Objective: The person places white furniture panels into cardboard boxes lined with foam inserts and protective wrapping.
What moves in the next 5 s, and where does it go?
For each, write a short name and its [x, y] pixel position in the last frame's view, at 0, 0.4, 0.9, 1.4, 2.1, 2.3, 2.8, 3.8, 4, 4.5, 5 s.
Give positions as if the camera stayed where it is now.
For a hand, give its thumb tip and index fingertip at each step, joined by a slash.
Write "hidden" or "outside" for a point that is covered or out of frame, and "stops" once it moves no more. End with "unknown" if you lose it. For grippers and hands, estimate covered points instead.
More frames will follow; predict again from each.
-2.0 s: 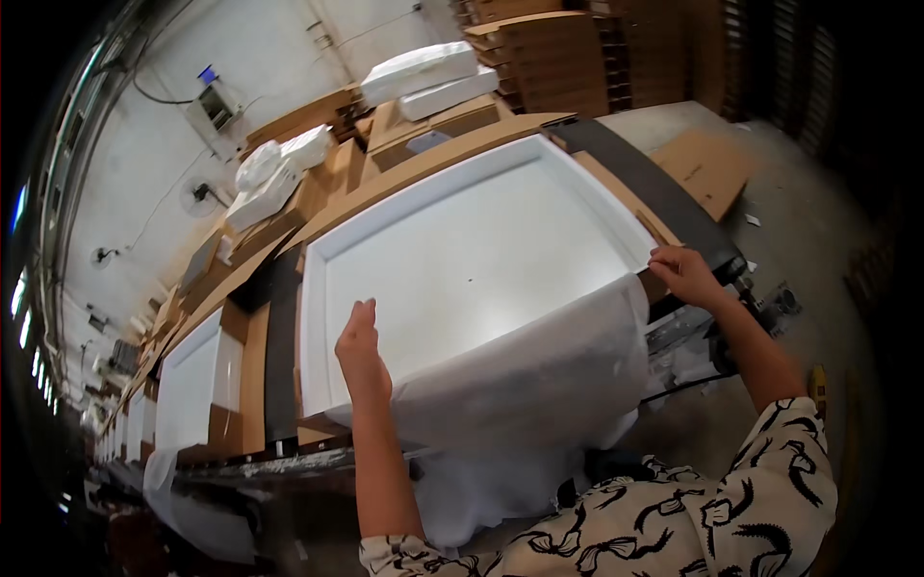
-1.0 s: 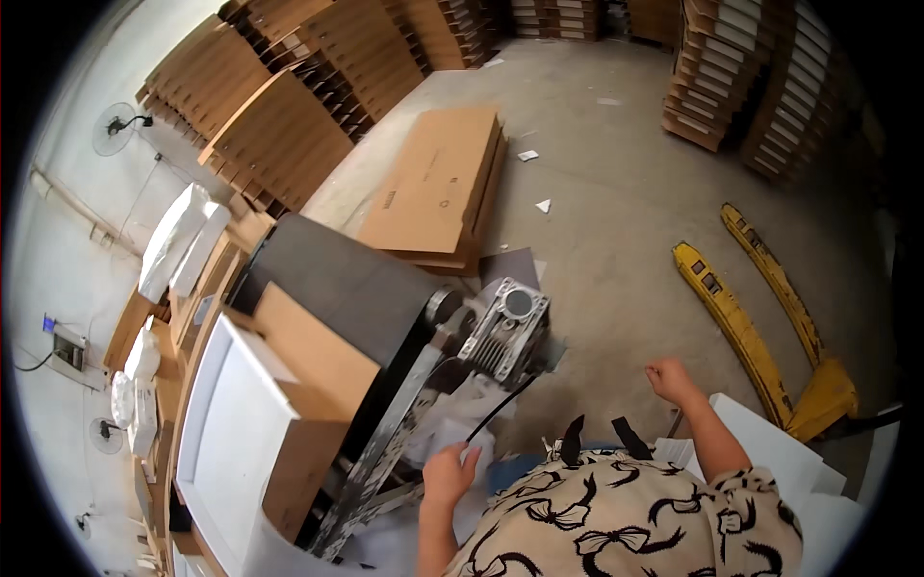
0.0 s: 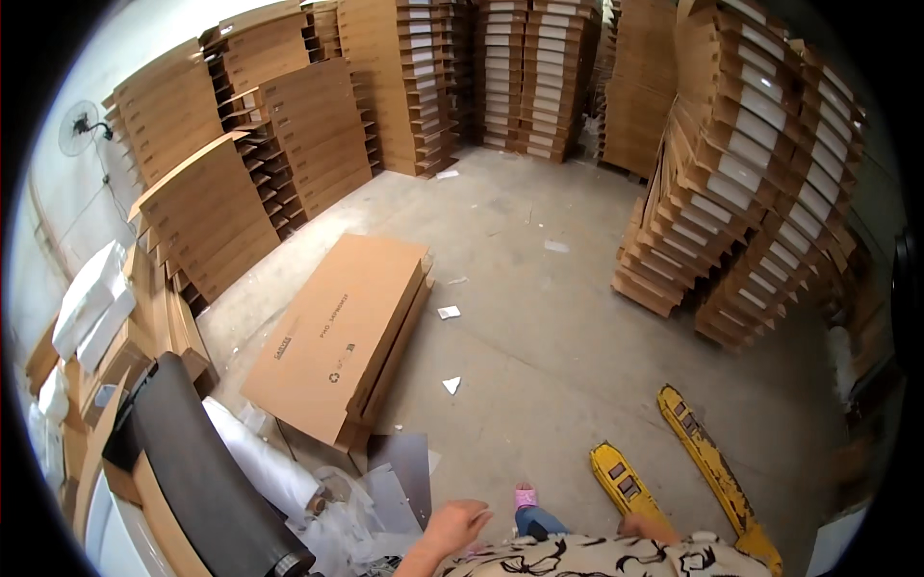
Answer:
brown cardboard box with lid: [344, 332] [344, 332] [344, 332] [344, 332] [337, 339] [328, 324] [407, 288] [260, 367] [241, 411] [241, 473] [248, 489]
left hand: [493, 519]/[489, 513] [487, 455]/[482, 454] [409, 392]/[403, 394] [434, 410]/[435, 419] [453, 340]/[461, 352] [451, 338]/[457, 346] [442, 286]/[440, 292] [350, 348]/[325, 361] [325, 391]/[315, 392] [338, 471]/[339, 449] outside
right hand: [618, 534]/[623, 531] [564, 401]/[565, 402] [494, 370]/[491, 368] [430, 330]/[424, 327] [411, 333]/[413, 334] [405, 313]/[406, 314] [427, 237]/[423, 241] [320, 281]/[314, 293] [267, 349]/[272, 342] [280, 483]/[279, 457] [311, 551]/[309, 530]

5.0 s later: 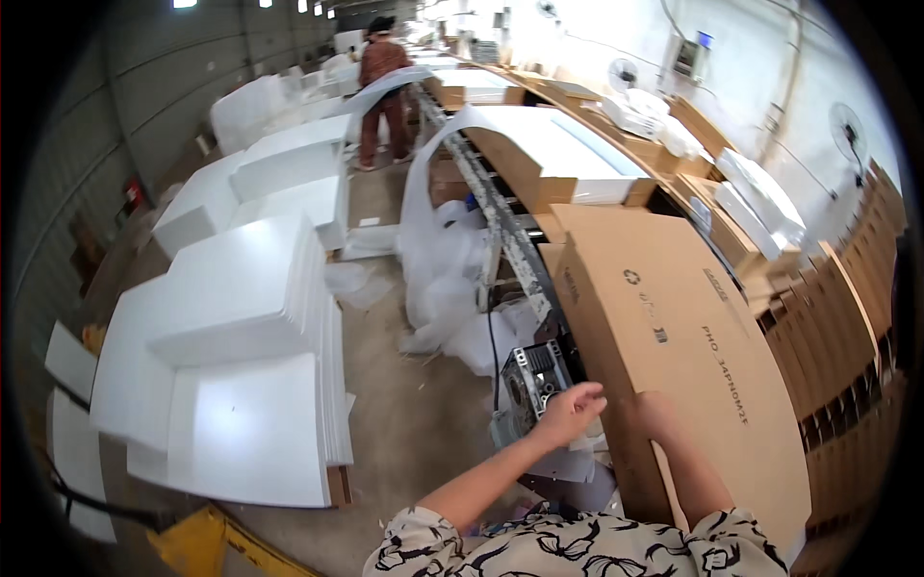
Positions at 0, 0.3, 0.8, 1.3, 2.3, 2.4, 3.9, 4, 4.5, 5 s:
brown cardboard box with lid: [679, 368] [671, 347] [667, 332] [666, 325] [643, 292] [648, 294] [671, 288] stops
long white foam strip: hidden hidden hidden hidden hidden hidden [692, 306] [691, 296] [711, 280] [711, 274]
left hand: [602, 404]/[600, 390] [589, 328]/[611, 309] [592, 301]/[600, 284] [592, 282]/[596, 273] [558, 281]/[561, 278] [559, 284]/[562, 286] [550, 243]/[551, 247] [544, 244]/[547, 247] [553, 244]/[554, 241] [573, 234]/[587, 219]
right hand: [626, 404]/[639, 411] [606, 438]/[620, 438] [624, 406]/[636, 407] [653, 417]/[655, 416] [661, 304]/[660, 293] [683, 283]/[681, 274] [666, 298]/[673, 282] [675, 289]/[675, 279] [690, 264]/[697, 254] [596, 299]/[607, 300]

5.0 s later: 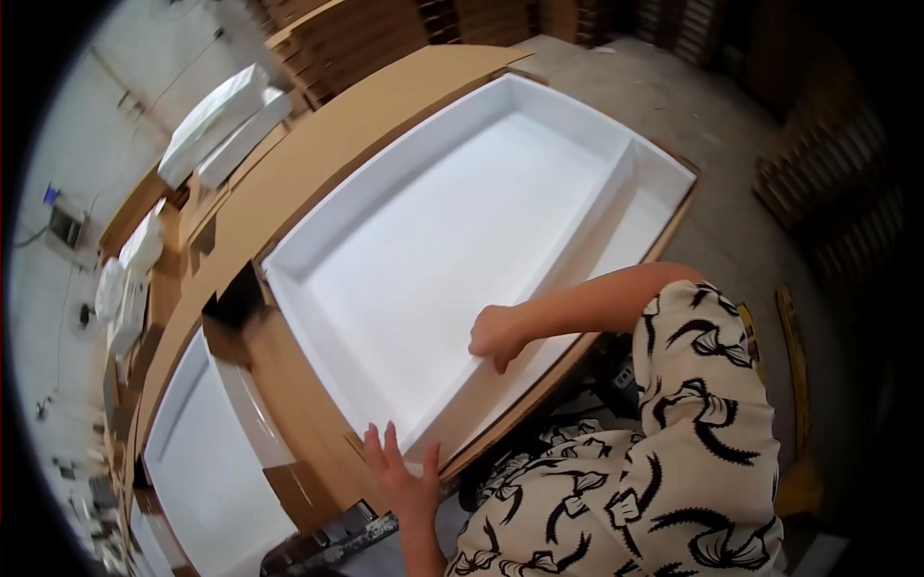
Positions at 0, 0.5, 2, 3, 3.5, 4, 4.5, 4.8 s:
long white foam strip: [534, 296] [507, 301] hidden hidden hidden hidden hidden hidden
white furniture panel: hidden hidden [694, 526] [696, 511] [701, 492] [685, 462] [691, 468] [693, 500]
left hand: [431, 445]/[390, 428] [404, 374]/[403, 400] [670, 458]/[675, 448] [719, 425]/[719, 417] [716, 417]/[709, 410] [755, 431]/[742, 431] [747, 443]/[736, 442] [758, 461]/[748, 463]
right hand: [505, 368]/[488, 347] [481, 313]/[506, 298] [554, 489]/[550, 495] [611, 489]/[597, 494] [648, 456]/[644, 447] [648, 416]/[644, 405] [672, 451]/[669, 435] [693, 466]/[688, 449]

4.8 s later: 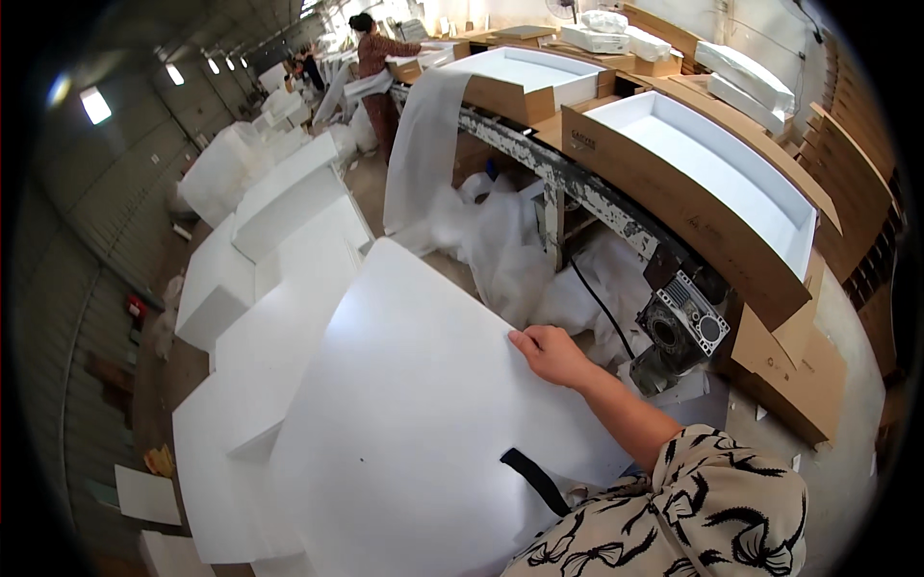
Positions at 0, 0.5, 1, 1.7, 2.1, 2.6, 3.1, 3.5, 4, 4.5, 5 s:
white furniture panel: [426, 426] [508, 233] [634, 167] [703, 170] [693, 172] [677, 175] stops
left hand: [418, 550]/[421, 540] [373, 394]/[387, 372] [521, 181]/[524, 175] [634, 127]/[644, 134] [645, 139]/[652, 147] [647, 148]/[642, 165] [632, 154]/[634, 161] [513, 262]/[510, 269] [505, 286]/[507, 286] [551, 299]/[555, 303] [488, 288]/[490, 290]
right hand: [513, 334]/[530, 353] [677, 186]/[673, 211] [795, 228]/[796, 251] [841, 276]/[846, 296] [824, 241]/[826, 259] [791, 212]/[789, 221] [656, 189]/[654, 177] [612, 139]/[614, 140] [629, 142]/[631, 135] [650, 134]/[655, 122] [596, 131]/[600, 123]

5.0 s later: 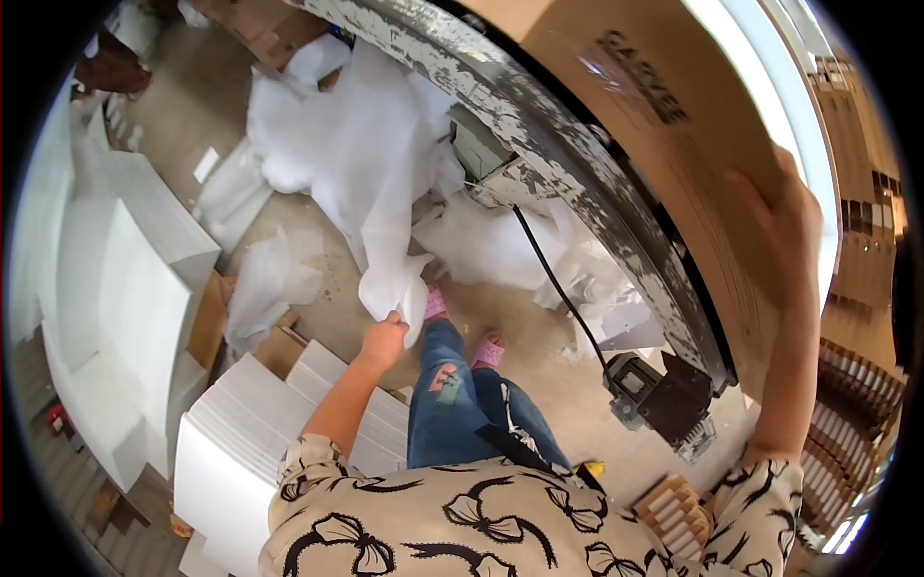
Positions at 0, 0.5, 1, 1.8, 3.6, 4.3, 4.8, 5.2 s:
translucent foam wrapping sheet: [368, 180] [462, 401] [390, 350] [480, 401] [338, 401] [552, 541] [735, 537] hidden
left hand: [396, 335]/[399, 335] [397, 456]/[424, 467] [160, 327]/[182, 313] [560, 412]/[568, 399] [75, 496]/[69, 486] [829, 514]/[832, 516] unknown
right hand: [741, 175]/[755, 149] [516, 351]/[512, 300] [544, 340]/[538, 336] [626, 401]/[624, 361] [619, 342]/[615, 335] [539, 499]/[564, 400] [787, 456]/[788, 429] unknown

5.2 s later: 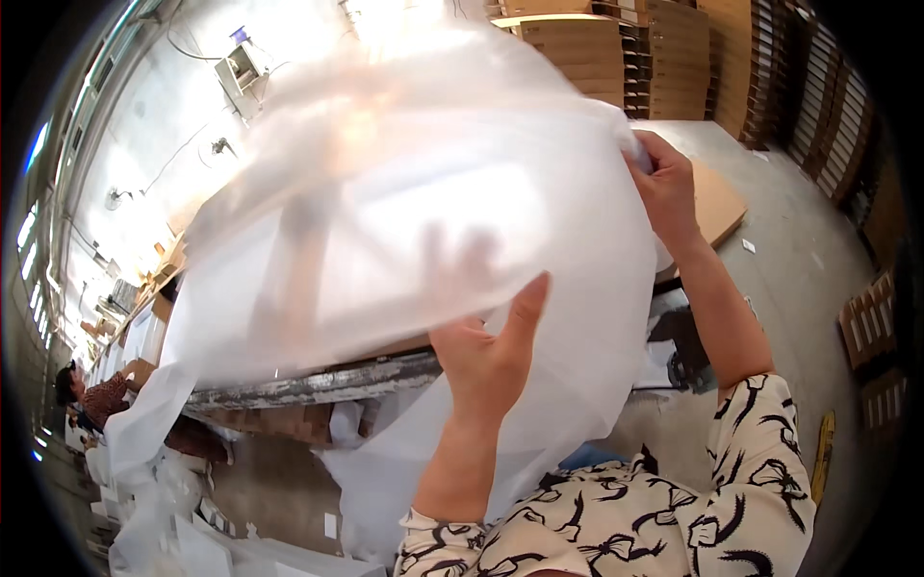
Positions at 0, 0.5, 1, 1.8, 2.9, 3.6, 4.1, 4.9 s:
translucent foam wrapping sheet: [462, 245] [482, 222] [502, 328] [500, 278] [515, 299] [494, 287] [493, 294] [472, 388]
left hand: [553, 290]/[463, 228] [364, 173]/[363, 180] [405, 280]/[401, 287] [403, 277]/[384, 259] [403, 350]/[408, 346] [425, 283]/[406, 283] [386, 304]/[372, 306] [450, 563]/[449, 562]
right hand: [611, 152]/[617, 144] [562, 84]/[580, 91] [553, 203]/[564, 204] [598, 318]/[603, 332] [556, 219]/[557, 209] [501, 211]/[499, 201] [507, 222]/[505, 206] [428, 239]/[417, 228]

